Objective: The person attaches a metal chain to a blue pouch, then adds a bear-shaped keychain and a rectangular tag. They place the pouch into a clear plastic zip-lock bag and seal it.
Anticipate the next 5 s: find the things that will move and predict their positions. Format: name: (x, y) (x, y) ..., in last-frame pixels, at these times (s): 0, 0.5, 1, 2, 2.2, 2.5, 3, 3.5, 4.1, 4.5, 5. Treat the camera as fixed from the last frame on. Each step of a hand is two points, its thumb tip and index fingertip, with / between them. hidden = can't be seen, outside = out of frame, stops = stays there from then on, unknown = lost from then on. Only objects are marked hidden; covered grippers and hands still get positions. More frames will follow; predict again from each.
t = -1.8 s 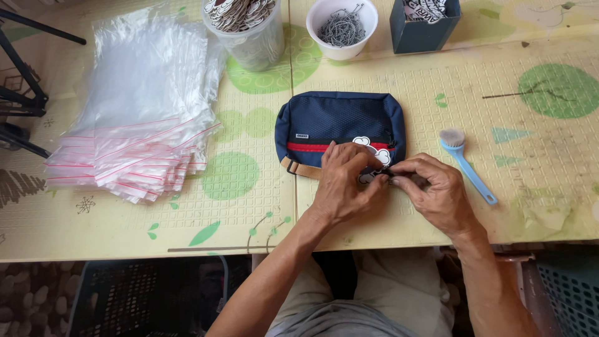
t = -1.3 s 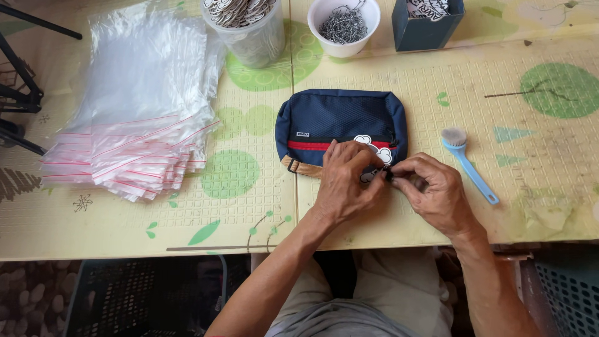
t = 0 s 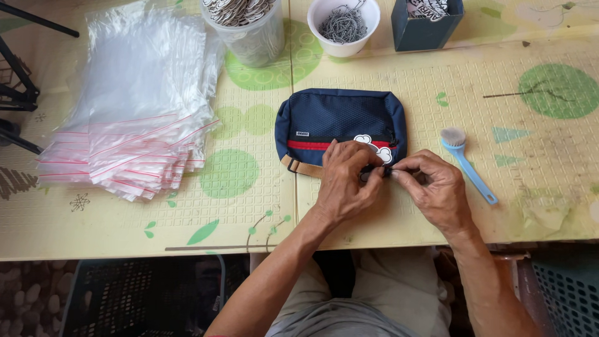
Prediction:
short metal ball chain: (391, 170) (387, 174) (385, 175) (377, 169) (378, 167) (377, 166) (379, 166) (380, 167) stops
right hand: (394, 170)/(395, 167) (390, 175)/(390, 171) (389, 181)/(385, 185) (381, 165)/(380, 169) (384, 165)/(392, 164) (384, 165)/(397, 165) (384, 166)/(400, 161) (382, 167)/(401, 162) (382, 167)/(389, 161) (383, 167)/(382, 170) (386, 167)/(383, 170)

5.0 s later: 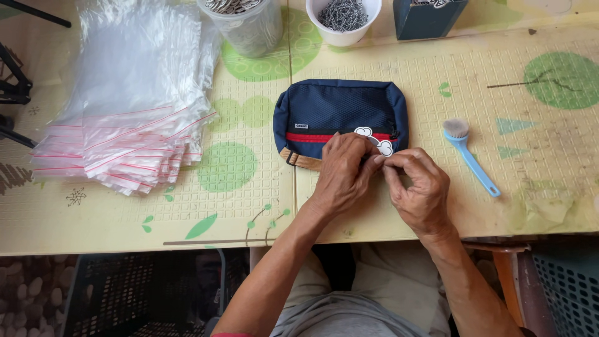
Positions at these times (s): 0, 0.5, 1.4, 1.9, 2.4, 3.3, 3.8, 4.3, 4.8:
short metal ball chain: (384, 163) (384, 164) (385, 167) (392, 174) (386, 174) (398, 148) (401, 163) (390, 171) (388, 170)
right hand: (387, 159)/(384, 162) (407, 170)/(412, 165) (387, 172)/(394, 161) (401, 180)/(397, 176) (391, 178)/(388, 179) (387, 150)/(389, 149) (385, 171)/(395, 150) (398, 173)/(399, 157) (386, 149)/(385, 153)

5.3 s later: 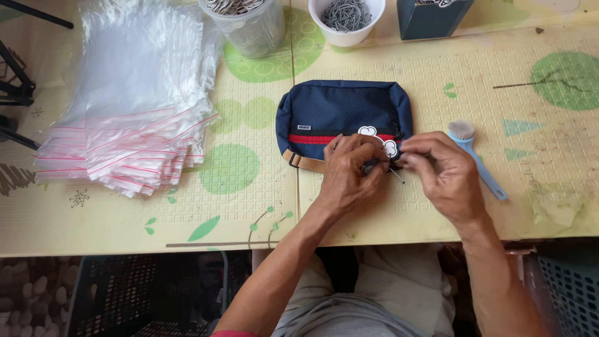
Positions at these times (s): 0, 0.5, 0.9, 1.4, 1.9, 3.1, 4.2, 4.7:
short metal ball chain: (396, 174) (390, 174) (392, 178) (387, 172) (384, 176) (385, 168) (387, 160) (387, 157)
right hand: (407, 154)/(400, 151) (390, 173)/(388, 172) (396, 173)/(386, 174) (393, 169)/(385, 175) (390, 170)/(387, 174) (393, 160)/(389, 163) (393, 155)/(393, 158) (395, 155)/(392, 158)

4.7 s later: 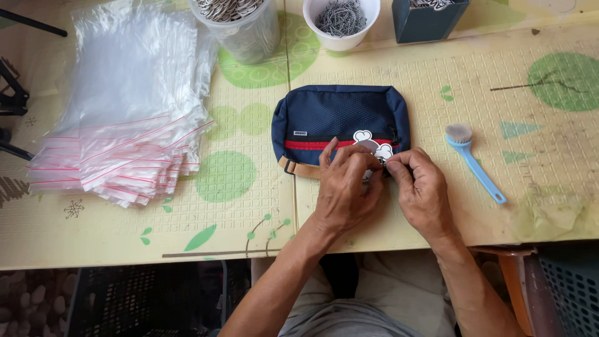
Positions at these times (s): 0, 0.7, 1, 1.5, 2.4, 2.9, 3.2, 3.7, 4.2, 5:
left hand: (377, 170)/(377, 169) (377, 171)/(376, 168) (375, 173)/(374, 170) (377, 169)/(374, 163) (370, 163)/(367, 159) (364, 162)/(363, 164) (368, 159)/(362, 158) (295, 159)/(285, 148) (289, 157)/(280, 155) (295, 147)/(276, 145)
right hand: (392, 161)/(389, 164) (389, 163)/(386, 167) (390, 164)/(386, 168) (392, 163)/(388, 168) (392, 171)/(393, 175) (391, 174)/(395, 181) (394, 170)/(395, 173) (395, 145)/(400, 137) outside outside

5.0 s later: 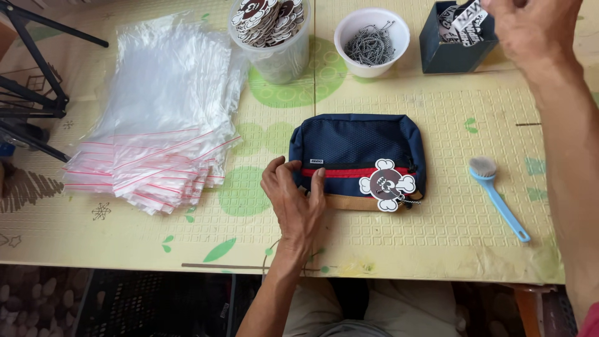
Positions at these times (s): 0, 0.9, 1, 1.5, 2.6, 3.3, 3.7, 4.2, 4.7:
rectangular NAWRI label: (471, 21) (358, 126) (359, 127) (353, 128) (363, 134) (360, 138) (360, 138) (362, 133) (364, 127)
left hand: (320, 171)/(301, 167) (357, 126)/(351, 111) (358, 129)/(352, 110) (352, 128)/(351, 111) (362, 138)/(362, 129) (361, 138)/(367, 139) (361, 138)/(366, 137) (361, 137)/(362, 133) (358, 131)/(359, 125)
right hand: (485, 3)/(505, 8) (356, 130)/(360, 111) (357, 130)/(359, 111) (359, 138)/(363, 108) (364, 132)/(363, 121) (371, 126)/(366, 133) (371, 129)/(365, 133) (371, 128)/(368, 133) (371, 128)/(375, 126)

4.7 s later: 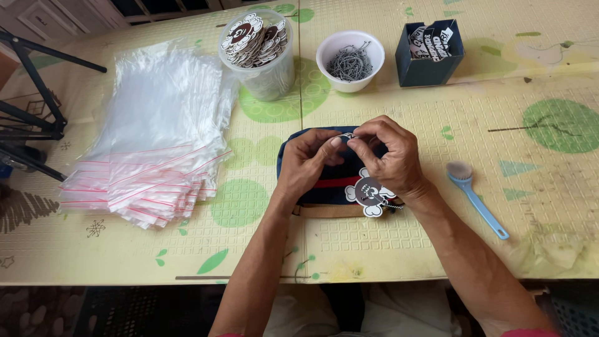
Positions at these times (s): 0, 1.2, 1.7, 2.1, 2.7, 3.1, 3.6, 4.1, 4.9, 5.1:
rectangular NAWRI label: (345, 137) (345, 137) (342, 138) (335, 143) (335, 154) (331, 163) (331, 165) (331, 166) (319, 176) (319, 176)
left hand: (340, 141)/(341, 135) (331, 135)/(338, 132) (330, 136)/(334, 130) (329, 140)/(325, 125) (327, 149)/(322, 130) (320, 148)/(320, 134) (331, 167)/(333, 157) (331, 168)/(336, 159) (309, 144)/(308, 133) (298, 139)/(296, 128)
right hand: (351, 137)/(354, 135) (350, 139)/(352, 132) (351, 140)/(353, 131) (348, 144)/(349, 134) (347, 157)/(343, 150) (348, 167)/(345, 163) (344, 169)/(344, 166) (342, 172)/(344, 170) (369, 149)/(375, 135) (388, 157)/(396, 140)

